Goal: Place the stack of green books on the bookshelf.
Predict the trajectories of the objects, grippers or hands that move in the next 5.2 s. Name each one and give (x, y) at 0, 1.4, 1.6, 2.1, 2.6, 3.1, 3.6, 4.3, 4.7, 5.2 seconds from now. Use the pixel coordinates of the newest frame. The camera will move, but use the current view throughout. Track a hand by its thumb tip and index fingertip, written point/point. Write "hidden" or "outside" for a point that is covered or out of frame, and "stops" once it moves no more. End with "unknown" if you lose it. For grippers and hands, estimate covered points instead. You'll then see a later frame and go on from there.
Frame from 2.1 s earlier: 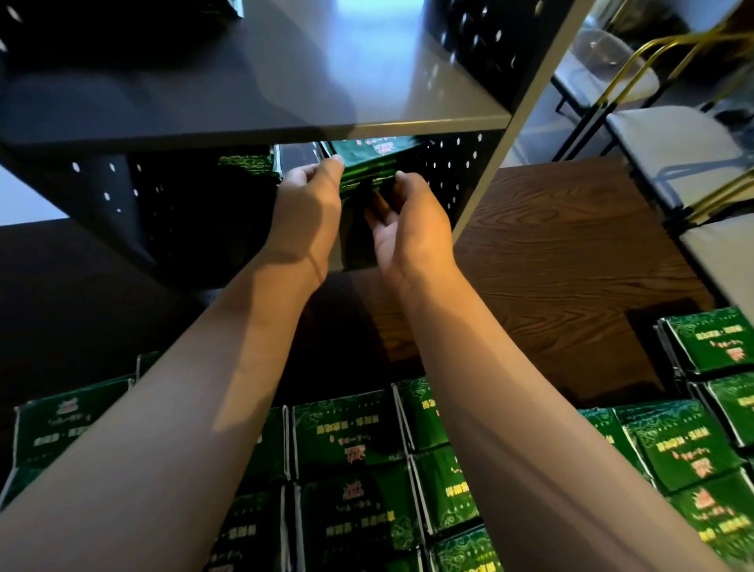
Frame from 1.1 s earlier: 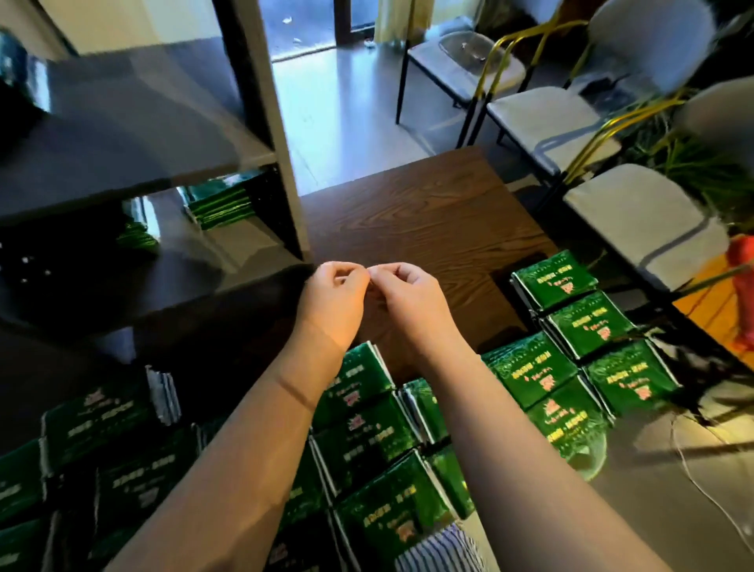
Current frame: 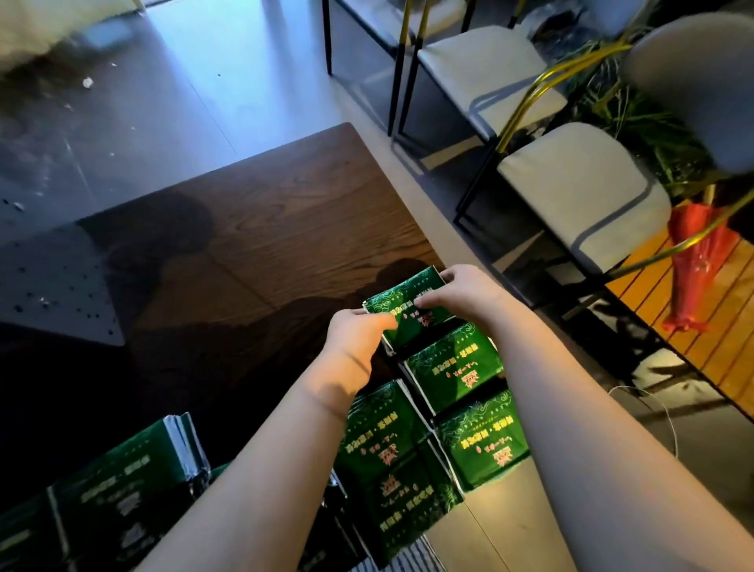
stack of green packets: (406, 307) (104, 380) outside outside outside outside stops
left hand: (395, 329)/(386, 324) (73, 434)/(54, 384) outside outside outside outside outside (301, 375)/(299, 357) (436, 377)/(399, 326) (435, 377)/(414, 335)
right hand: (414, 303)/(433, 287) (150, 404)/(133, 353) outside outside outside outside outside (333, 346)/(341, 319) (444, 362)/(480, 311) (459, 375)/(464, 324)

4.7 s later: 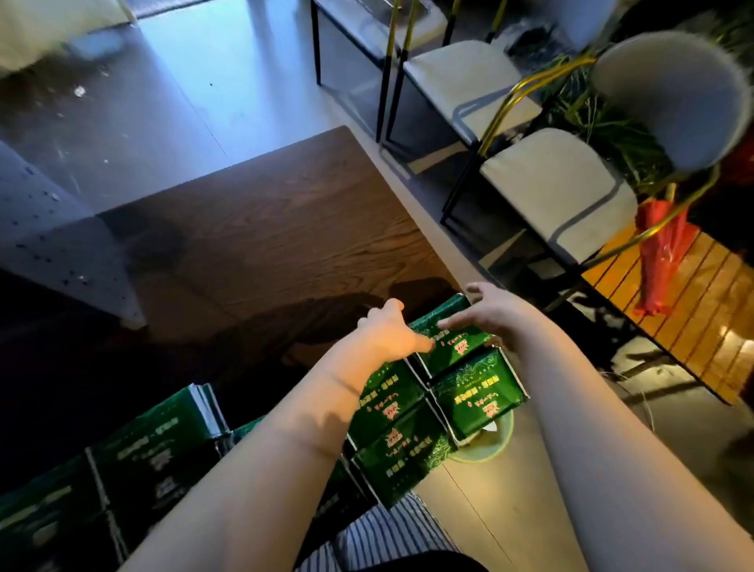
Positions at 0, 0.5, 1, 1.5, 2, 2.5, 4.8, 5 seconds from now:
stack of green packets: (450, 334) (442, 334) (371, 300) (364, 305) (250, 323) outside outside outside
left hand: (431, 344)/(397, 304) (430, 347)/(410, 313) (349, 319)/(356, 280) (337, 334)/(339, 284) (199, 378)/(162, 337) outside outside outside
right hand: (438, 330)/(467, 288) (451, 342)/(454, 301) (402, 320)/(399, 284) (386, 323)/(381, 300) (259, 350)/(250, 317) outside outside outside

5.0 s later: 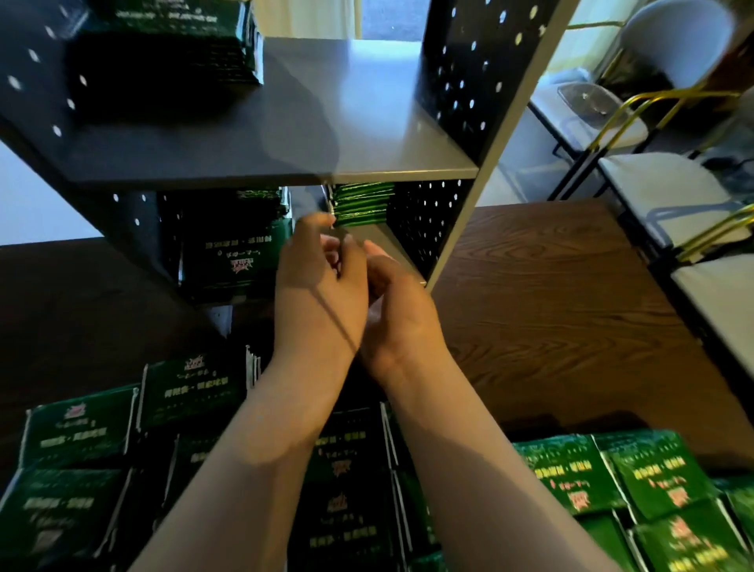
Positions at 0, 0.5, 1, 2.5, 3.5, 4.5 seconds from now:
stack of green packets: (655, 472) (655, 472) (636, 464) (621, 388) (406, 317) (375, 241)
left hand: (347, 233)/(339, 220) (489, 360)/(494, 357) (638, 492)/(600, 416) (582, 402)/(599, 367) (387, 353)/(332, 301) (331, 280)/(317, 291)
right hand: (350, 258)/(348, 248) (490, 372)/(484, 363) (652, 475)/(611, 413) (629, 413)/(615, 372) (448, 342)/(444, 292) (422, 287)/(424, 280)

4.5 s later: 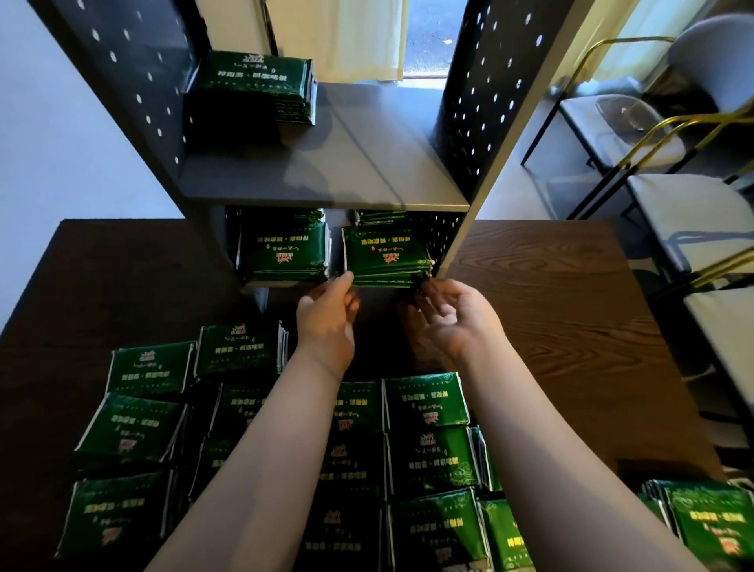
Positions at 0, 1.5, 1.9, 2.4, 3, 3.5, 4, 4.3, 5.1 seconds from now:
stack of green packets: (424, 401) (432, 401) (443, 362) (439, 371) (372, 315) (301, 247) (273, 236) stops
left hand: (351, 276)/(340, 283) (417, 417)/(413, 375) (414, 380)/(422, 337) (409, 387)/(423, 348) (344, 337)/(313, 292) (248, 270)/(267, 276) (237, 269)/(243, 262) (241, 266)/(252, 266) (328, 420)/(332, 386)
right hand: (423, 289)/(425, 284) (442, 409)/(439, 391) (451, 390)/(445, 349) (448, 394)/(441, 362) (409, 343)/(410, 308) (343, 259)/(346, 254) (316, 233)/(315, 237) (316, 244)/(328, 235) (354, 405)/(372, 370)

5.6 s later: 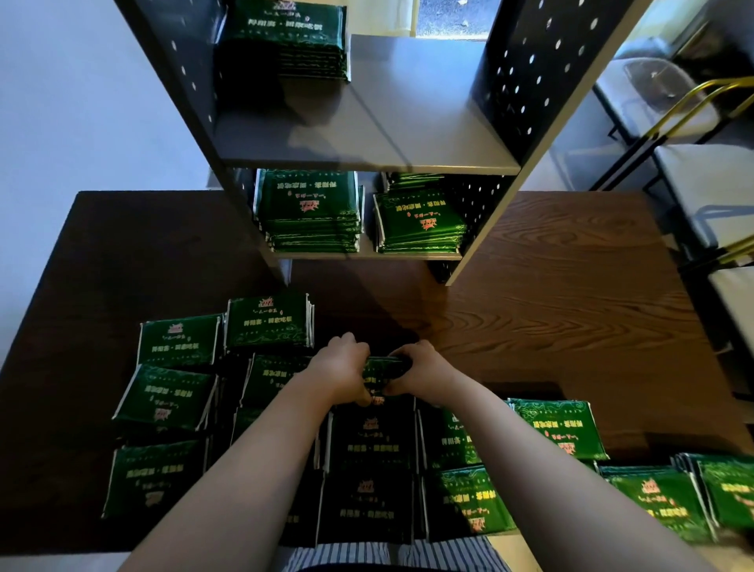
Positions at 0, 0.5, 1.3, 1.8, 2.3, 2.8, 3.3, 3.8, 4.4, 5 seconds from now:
stack of green packets: (379, 377) (396, 348) (407, 321) (417, 274) (428, 218) (426, 203) stops
stack of green packets: (448, 434) (448, 434) (448, 434) (448, 434) (448, 434) (448, 434) (448, 434) (467, 427) (458, 365) (456, 367)
left hand: (368, 398)/(367, 357) (381, 359)/(383, 318) (388, 342)/(369, 298) (384, 288)/(376, 266) (395, 246)/(374, 229) (396, 244)/(378, 230) (424, 304)/(404, 283) (452, 443)/(444, 392) (433, 384)/(440, 338) (435, 382)/(436, 345)
right hand: (383, 392)/(389, 357) (404, 362)/(400, 324) (434, 345)/(436, 319) (457, 301)/(448, 283) (472, 236)/(470, 235) (472, 239)/(472, 235) (469, 340)/(467, 319) (479, 445)/(455, 395) (464, 383)/(456, 345) (471, 384)/(457, 350)

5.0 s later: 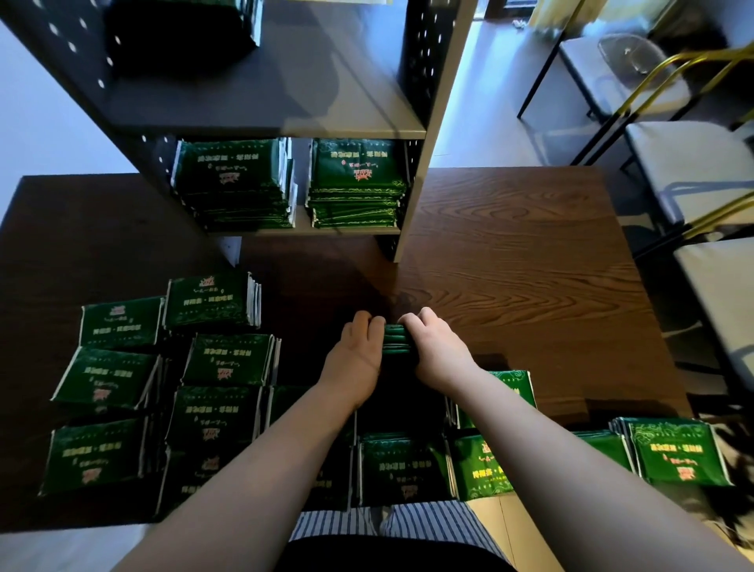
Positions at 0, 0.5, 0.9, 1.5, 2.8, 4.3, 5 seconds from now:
stack of green packets: (397, 340) (392, 337) (344, 271) (24, 67) outside outside hidden
left hand: (377, 355)/(380, 320) (370, 351)/(377, 309) (325, 291)/(324, 217) (101, 148)/outside outside (425, 259)/(428, 235) (478, 388)/(442, 360)
right hand: (414, 357)/(401, 324) (403, 356)/(405, 310) (374, 294)/(385, 235) (192, 144)/(213, 10) outside (433, 245)/(420, 240) (497, 392)/(502, 359)

